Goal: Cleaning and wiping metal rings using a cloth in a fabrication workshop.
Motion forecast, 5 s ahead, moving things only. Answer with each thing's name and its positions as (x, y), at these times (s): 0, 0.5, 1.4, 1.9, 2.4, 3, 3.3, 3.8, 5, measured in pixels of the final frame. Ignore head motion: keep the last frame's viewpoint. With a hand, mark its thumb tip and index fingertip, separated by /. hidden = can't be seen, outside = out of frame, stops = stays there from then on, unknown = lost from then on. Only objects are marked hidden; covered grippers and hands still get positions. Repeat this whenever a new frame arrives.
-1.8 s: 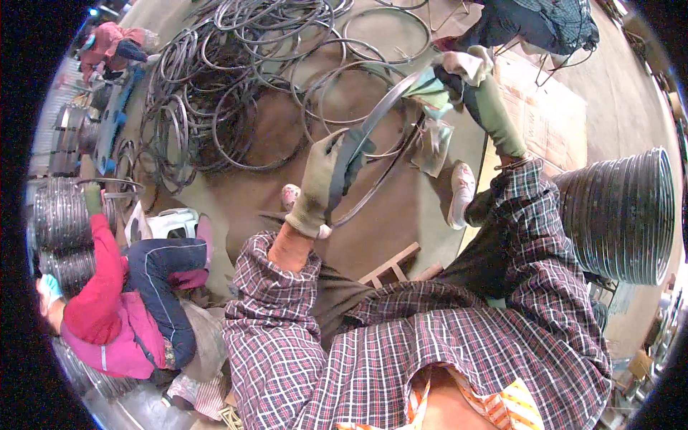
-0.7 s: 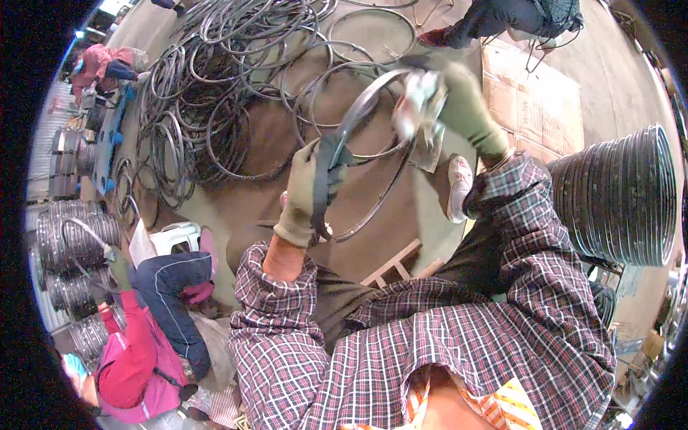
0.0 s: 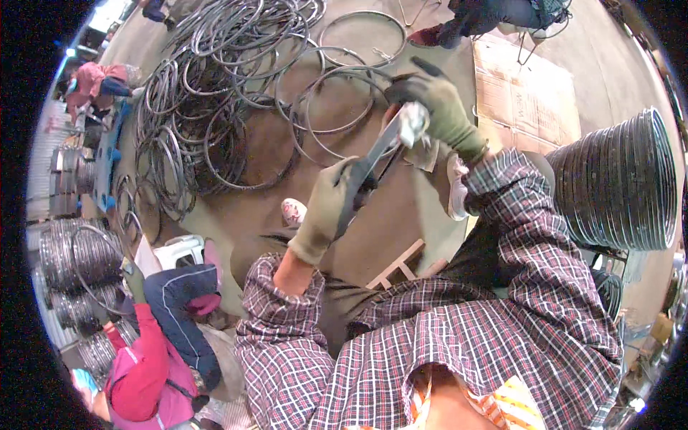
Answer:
metal ring: (374, 161) (379, 152) (363, 166) (377, 149) (367, 170) (366, 164) (357, 156) (386, 150) (391, 145)
multicolored wiping cloth: (411, 123) (433, 82) (377, 131) (434, 83) (382, 121) (378, 148) (420, 92) (434, 90) (428, 100)
left hand: (354, 167)/(362, 177) (343, 179)/(351, 194) (335, 152)/(351, 160) (323, 160)/(336, 178) (346, 156)/(344, 148) (336, 144)/(346, 150) (316, 147)/(326, 150) (352, 169)/(348, 182) (384, 152)/(386, 151)
right hand: (405, 109)/(396, 90) (420, 88)/(422, 72) (381, 105)/(372, 87) (414, 88)/(409, 70) (374, 114)/(375, 98) (376, 144)/(363, 115) (414, 98)/(419, 72) (429, 98)/(426, 84) (431, 97)/(423, 71)

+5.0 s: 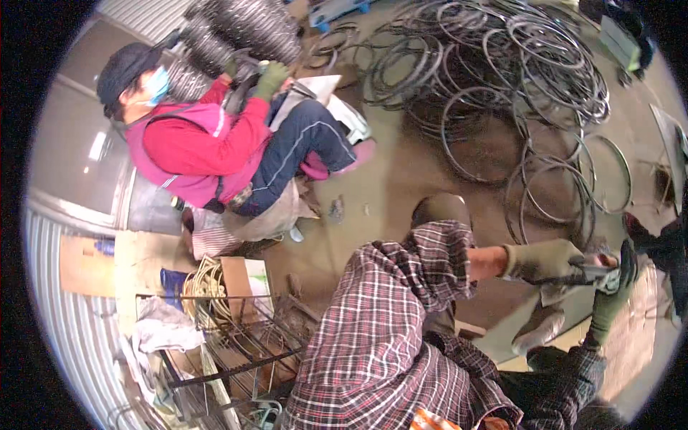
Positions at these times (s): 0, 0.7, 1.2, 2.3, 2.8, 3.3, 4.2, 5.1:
metal ring: (575, 273) (564, 271) (576, 266) (577, 281) (573, 276) (560, 272) (586, 247) (569, 274)
multicolored wiping cloth: (608, 276) (600, 271) (592, 272) (614, 263) (591, 259) (572, 257) (582, 281) (640, 237)
left hand: (583, 278)/(579, 277) (581, 270)/(576, 270) (570, 272)/(566, 274) (571, 263)/(580, 244) (558, 248)/(547, 260) (558, 238)/(551, 253) (558, 185)/(559, 209) (529, 193)/(534, 216)
right hand: (611, 277)/(626, 259) (601, 275)/(616, 241) (595, 262)/(611, 239) (617, 256)/(632, 235) (591, 252)/(608, 229) (569, 259)/(579, 233) (588, 281)/(597, 257) (640, 253)/(650, 230)

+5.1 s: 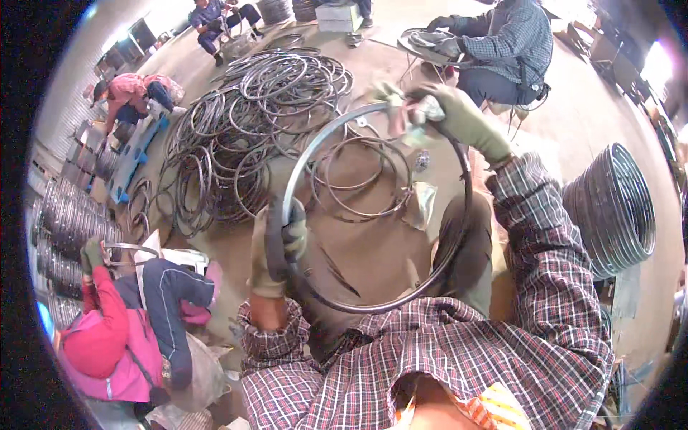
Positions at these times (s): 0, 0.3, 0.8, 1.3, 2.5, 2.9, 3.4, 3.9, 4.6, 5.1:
metal ring: (376, 207) (383, 203) (386, 199) (401, 189) (395, 180) (385, 206) (351, 247) (362, 223) (388, 214) (399, 208)
multicolored wiping cloth: (410, 113) (371, 111) (457, 126) (433, 97) (496, 111) (439, 99) (340, 136) (305, 160) (427, 106) (426, 100)
left hand: (277, 200)/(300, 210) (267, 178)/(291, 190) (273, 180)/(295, 199) (286, 170)/(309, 188) (252, 217)/(308, 222) (284, 166)/(307, 154) (320, 179)/(322, 171) (310, 181)/(320, 174) (316, 161)/(324, 155) (313, 160)/(323, 155)
right hand: (424, 120)/(412, 98) (399, 109)/(376, 76) (458, 148)/(460, 128) (444, 118)/(448, 94) (493, 138)/(492, 134) (447, 119)/(441, 100) (387, 164)/(357, 112) (353, 163)/(321, 136) (441, 136)/(436, 116) (447, 125)/(443, 87)

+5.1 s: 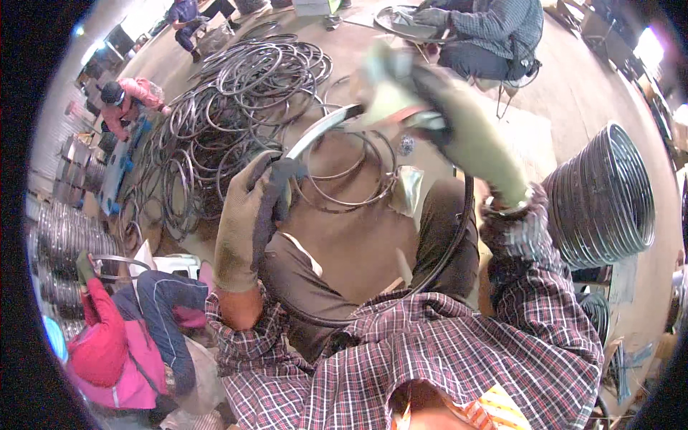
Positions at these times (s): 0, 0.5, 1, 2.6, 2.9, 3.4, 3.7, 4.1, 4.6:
metal ring: (371, 213) (361, 214) (362, 214) (426, 149) (418, 161) (416, 160) (388, 151) (410, 160) (396, 156)
multicolored wiping cloth: (393, 91) (452, 147) (459, 196) (506, 68) (379, 68) (399, 72) (474, 136) (453, 44) (497, 80)
left hand: (275, 169)/(288, 160) (270, 179)/(277, 160) (267, 166)/(279, 165) (348, 160)/(347, 150) (338, 152)/(340, 140) (335, 154)/(339, 148) (302, 183)/(306, 173) (324, 168)/(329, 162) (246, 221)/(280, 173)
right hand: (419, 117)/(412, 76) (446, 174)/(454, 151) (461, 186)/(447, 188) (498, 71)/(498, 46) (430, 91)/(413, 54) (458, 83)/(453, 46) (482, 145)/(477, 140) (473, 80)/(486, 42) (488, 83)/(483, 82)

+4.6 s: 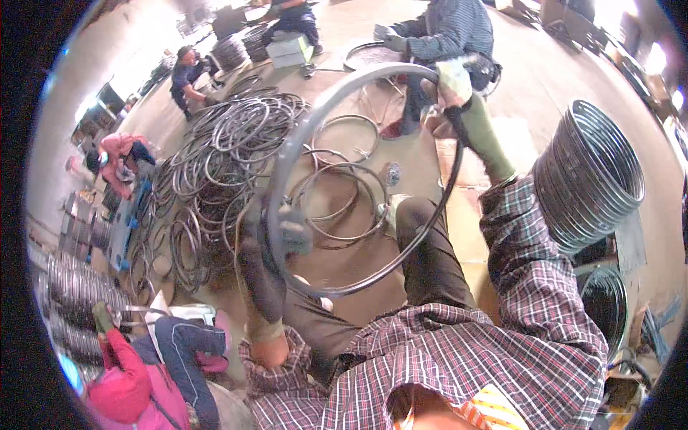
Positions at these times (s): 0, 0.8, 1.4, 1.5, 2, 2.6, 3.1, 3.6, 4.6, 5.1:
metal ring: (363, 180) (373, 166) (360, 177) (359, 186) (366, 187) (352, 177) (363, 183) (354, 183) (373, 188) (375, 184)
multicolored wiping cloth: (451, 90) (399, 57) (411, 79) (413, 81) (444, 88) (495, 90) (379, 121) (377, 103) (398, 84) hidden
left hand: (239, 244)/(267, 207) (303, 179)/(299, 169) (296, 211)/(288, 205) (302, 190)/(285, 182) (334, 149)/(319, 143) (318, 124)/(310, 122) (322, 132)/(318, 115) (346, 130)/(329, 113) (370, 142)/(351, 110) (383, 129)/(357, 111)
right hand: (443, 95)/(440, 96) (397, 87)/(389, 67) (452, 147)/(444, 129) (451, 108)/(441, 90) (473, 71)/(463, 60) (504, 87)/(491, 54) (373, 109)/(356, 73) (376, 114)/(352, 58) (442, 87)/(432, 58) unknown

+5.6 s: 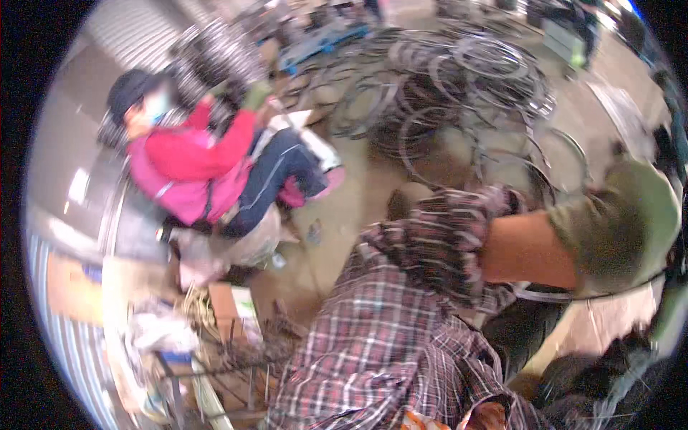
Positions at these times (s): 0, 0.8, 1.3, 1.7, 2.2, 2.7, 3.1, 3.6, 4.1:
metal ring: (602, 269) (619, 248) (627, 259) (581, 216) (628, 258) (631, 271) (608, 239) (601, 230) (612, 234)
multicolored wiping cloth: hidden (663, 196) (671, 230) (603, 245) (661, 183) (669, 223) (638, 249) (617, 256) (642, 238)
left hand: (646, 231)/(666, 194) (650, 199)/(662, 183) (641, 197)/(654, 165) (601, 165)/(612, 139) (649, 205)/(653, 167) (642, 193)/(656, 176) (627, 178)/(646, 162) (625, 176)/(643, 155) (638, 182)/(654, 167)

